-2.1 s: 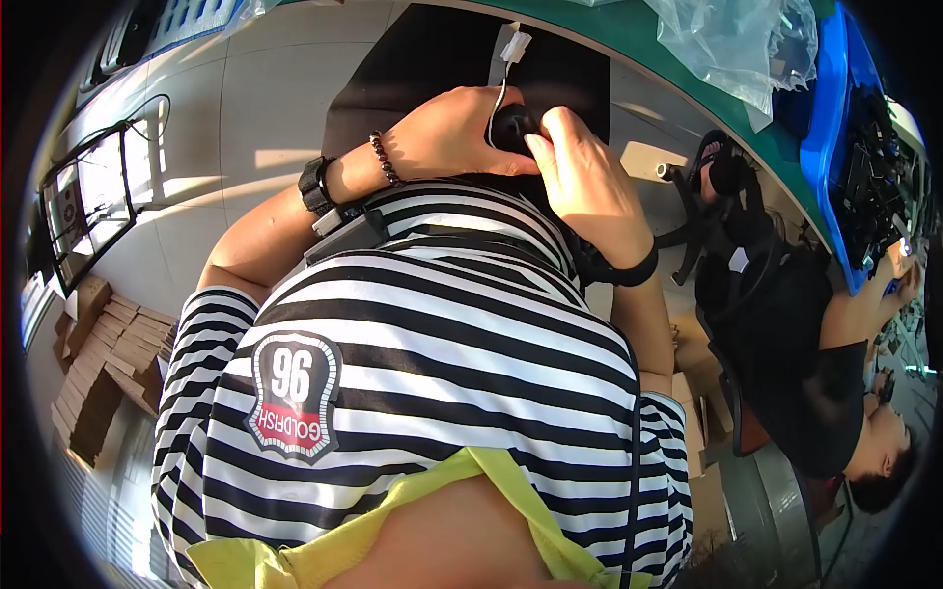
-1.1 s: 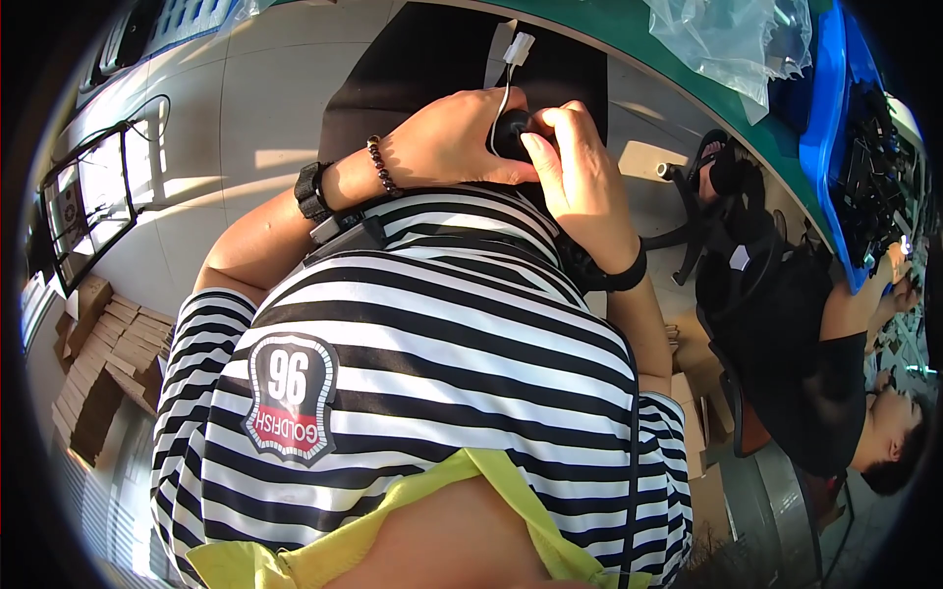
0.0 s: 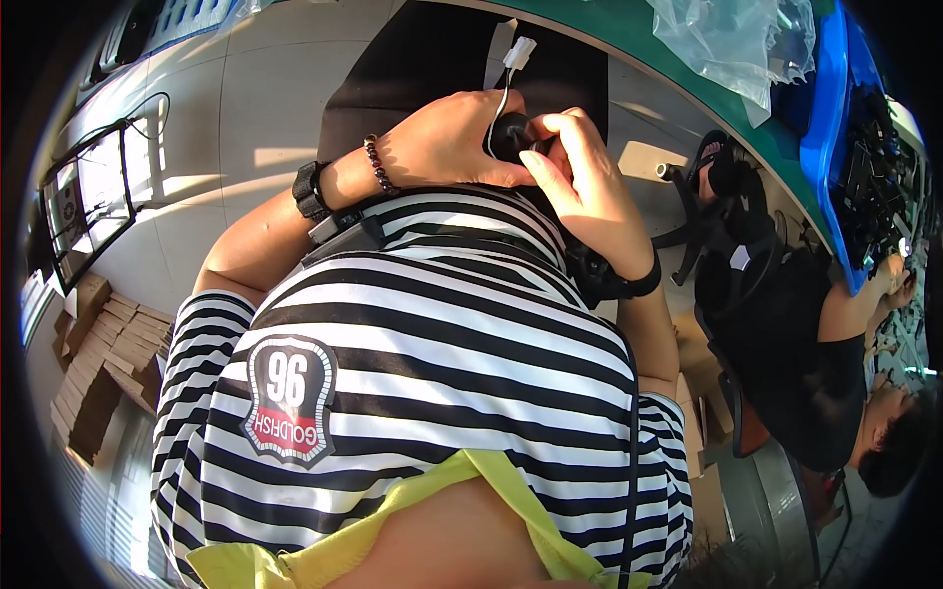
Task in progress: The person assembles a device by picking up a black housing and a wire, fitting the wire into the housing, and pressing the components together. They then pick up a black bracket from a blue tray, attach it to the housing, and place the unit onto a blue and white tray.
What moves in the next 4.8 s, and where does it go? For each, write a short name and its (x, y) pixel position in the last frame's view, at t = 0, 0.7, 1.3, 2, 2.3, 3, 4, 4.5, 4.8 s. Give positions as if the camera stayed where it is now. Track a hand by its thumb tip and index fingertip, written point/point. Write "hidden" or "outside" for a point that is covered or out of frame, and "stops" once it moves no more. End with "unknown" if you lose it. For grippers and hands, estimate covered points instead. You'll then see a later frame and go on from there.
left hand: (520, 176)/(513, 126) (528, 190)/(516, 123) (524, 161)/(511, 111) (524, 161)/(509, 111) (525, 168)/(508, 120) (529, 154)/(509, 102) stops
right hand: (527, 157)/(542, 132) (529, 154)/(540, 140) (538, 144)/(547, 119) (536, 144)/(547, 126) (535, 145)/(545, 125) (537, 148)/(545, 126) (542, 143)/(549, 129) stops

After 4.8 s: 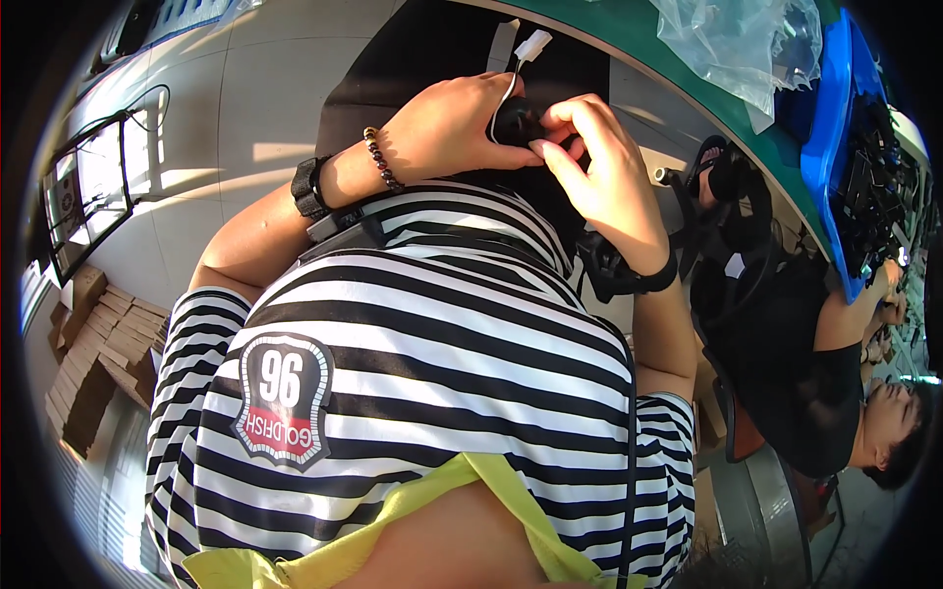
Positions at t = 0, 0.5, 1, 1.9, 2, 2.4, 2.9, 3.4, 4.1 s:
black housing with white wire: (514, 121) (516, 123) (516, 125) (513, 130) (512, 130) (516, 140) (560, 129) (546, 137) (485, 111)
left hand: (531, 158)/(511, 101) (533, 151)/(512, 98) (532, 165)/(520, 114) (533, 173)/(522, 119) (530, 170)/(520, 117) (521, 173)/(516, 110) (529, 158)/(575, 142) (513, 129)/(552, 107) (469, 93)/(508, 89)
right hand: (543, 139)/(552, 122) (538, 137)/(547, 125) (533, 131)/(542, 106) (535, 145)/(545, 116) (532, 144)/(543, 115) (520, 158)/(529, 126) (569, 143)/(581, 119) (567, 176)/(591, 126) unknown

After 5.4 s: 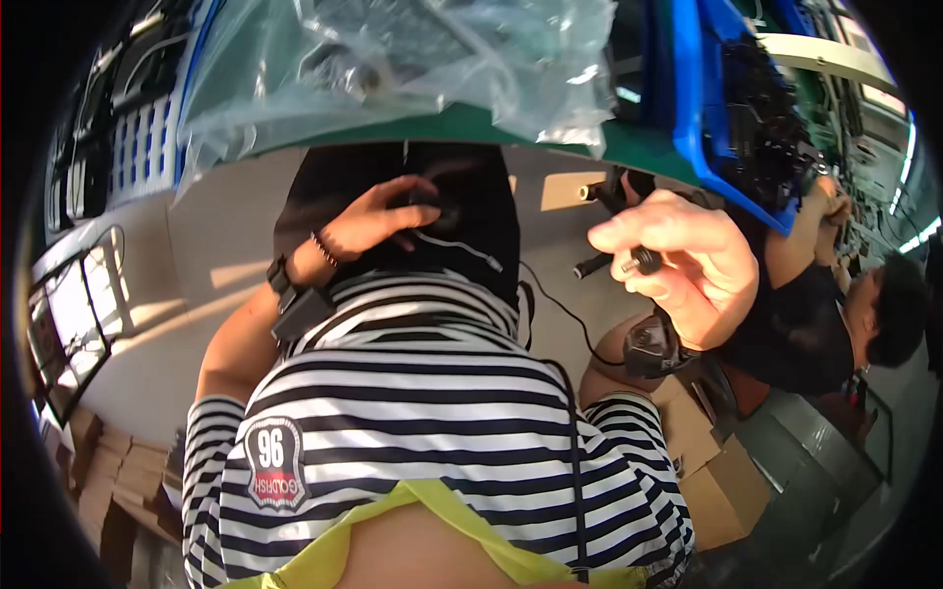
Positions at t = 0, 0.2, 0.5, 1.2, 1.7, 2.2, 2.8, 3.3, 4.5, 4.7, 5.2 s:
black housing with white wire: (427, 211) (431, 207) (428, 217) (423, 211) (429, 216) (427, 209) (438, 204) (443, 204) (440, 201) (438, 203) (446, 197)
small black thumb screw: (644, 261) (520, 237) (470, 216) hidden hidden hidden hidden hidden hidden hidden hidden
right hand: (639, 245)/(639, 217) (519, 249)/(505, 231) (475, 223)/(468, 206) (453, 231)/(450, 211) (460, 236)/(450, 213) (460, 228)/(452, 217) (450, 211)/(462, 200) (462, 217)/(472, 207) (454, 212)/(442, 188) (455, 211)/(442, 183) (461, 209)/(461, 194)

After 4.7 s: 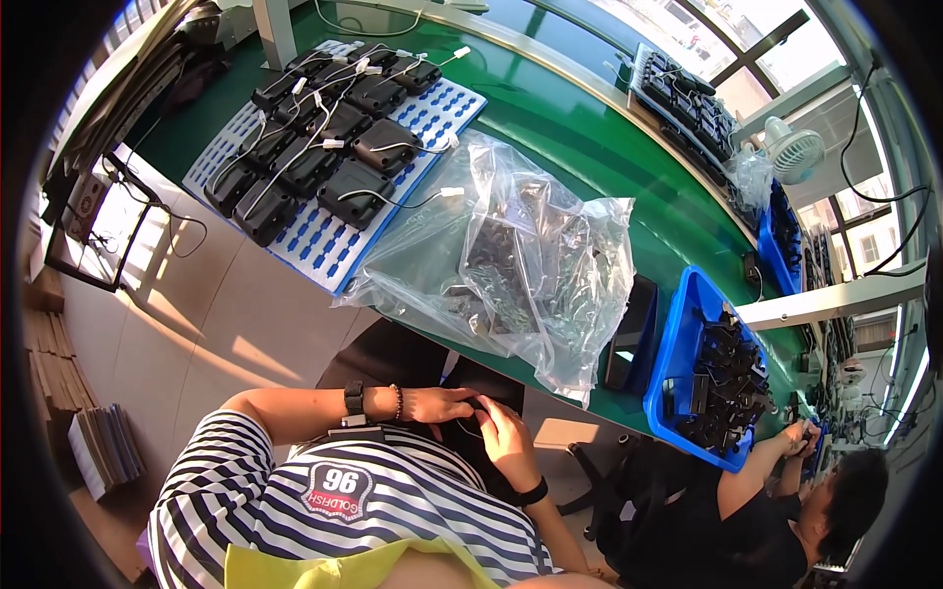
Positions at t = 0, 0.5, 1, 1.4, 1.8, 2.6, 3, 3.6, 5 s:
left hand: (474, 415)/(482, 400) (476, 414)/(481, 399) (475, 415)/(482, 404) (478, 417)/(480, 403) (476, 419)/(481, 408) (471, 427)/(480, 413) (465, 423)/(470, 405) (473, 420)/(480, 408) (454, 417)/(468, 405)
right hand: (481, 419)/(480, 395) (487, 419)/(491, 409) (486, 419)/(494, 406) (482, 418)/(487, 402) (483, 422)/(487, 404) (480, 429)/(484, 409) (478, 427)/(484, 408) (482, 424)/(493, 408) (609, 333)/(638, 311)

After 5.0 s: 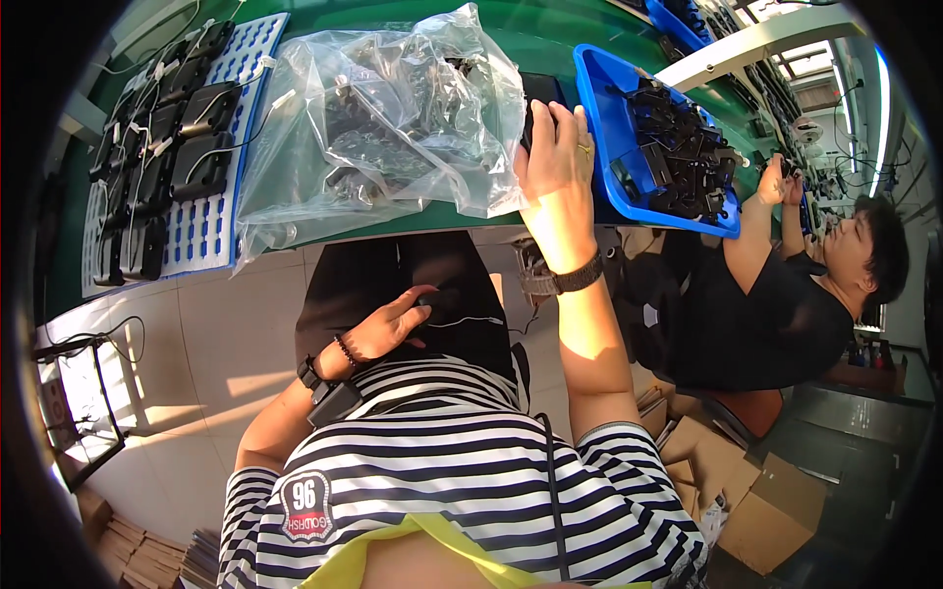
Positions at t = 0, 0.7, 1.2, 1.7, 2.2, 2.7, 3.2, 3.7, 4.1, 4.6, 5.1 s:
black housing with white wire: (435, 306) (414, 305) (426, 319) (435, 320) (426, 330) (410, 319) (397, 289) (416, 291) (427, 294) (426, 297) (426, 305)
left hand: (426, 310)/(434, 291) (400, 299)/(411, 285) (417, 319)/(426, 304) (424, 328)/(435, 310) (421, 344)/(432, 319) (400, 332)/(416, 316) (383, 301)/(402, 283) (400, 300)/(419, 286) (412, 304)/(428, 290) (418, 305)/(433, 291) (420, 321)/(431, 302)
right hand: (523, 141)/(540, 103) (512, 224)/(520, 195) (444, 328)/(441, 317) (448, 328)/(446, 301) (436, 331)/(429, 307) (412, 320)/(412, 302) (401, 291)/(403, 271) (421, 293)/(432, 281) (434, 298)/(446, 289) (436, 299)/(447, 284) (438, 312)/(452, 297)

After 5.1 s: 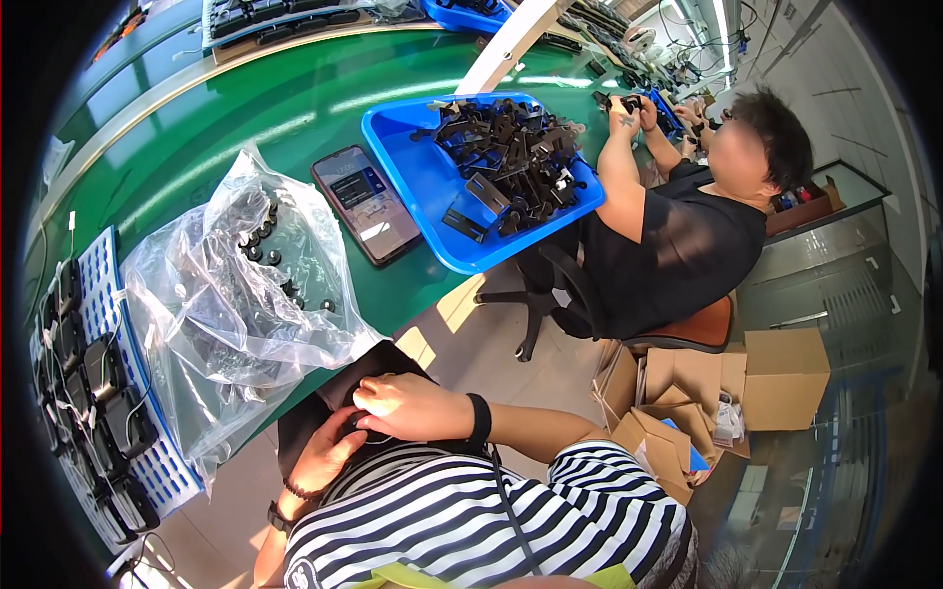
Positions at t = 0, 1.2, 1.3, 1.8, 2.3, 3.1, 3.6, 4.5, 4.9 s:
black housing with white wire: (358, 421) (371, 421) (368, 422) (374, 425) (371, 421) (364, 419) (363, 405) (372, 393) (367, 395)
left hand: (362, 436)/(362, 411) (376, 432)/(378, 409) (377, 433)/(378, 410) (377, 436)/(377, 413) (373, 434)/(375, 412) (367, 430)/(365, 412) (369, 417)/(360, 406) (376, 401)/(367, 396) (369, 403)/(362, 392)
right hand: (369, 424)/(374, 406) (381, 420)/(382, 404) (379, 419)/(381, 404) (382, 424)/(385, 406) (383, 425)/(386, 408) (376, 423)/(376, 409) (378, 407)/(376, 395) (391, 396)/(394, 385) (383, 398)/(388, 388)

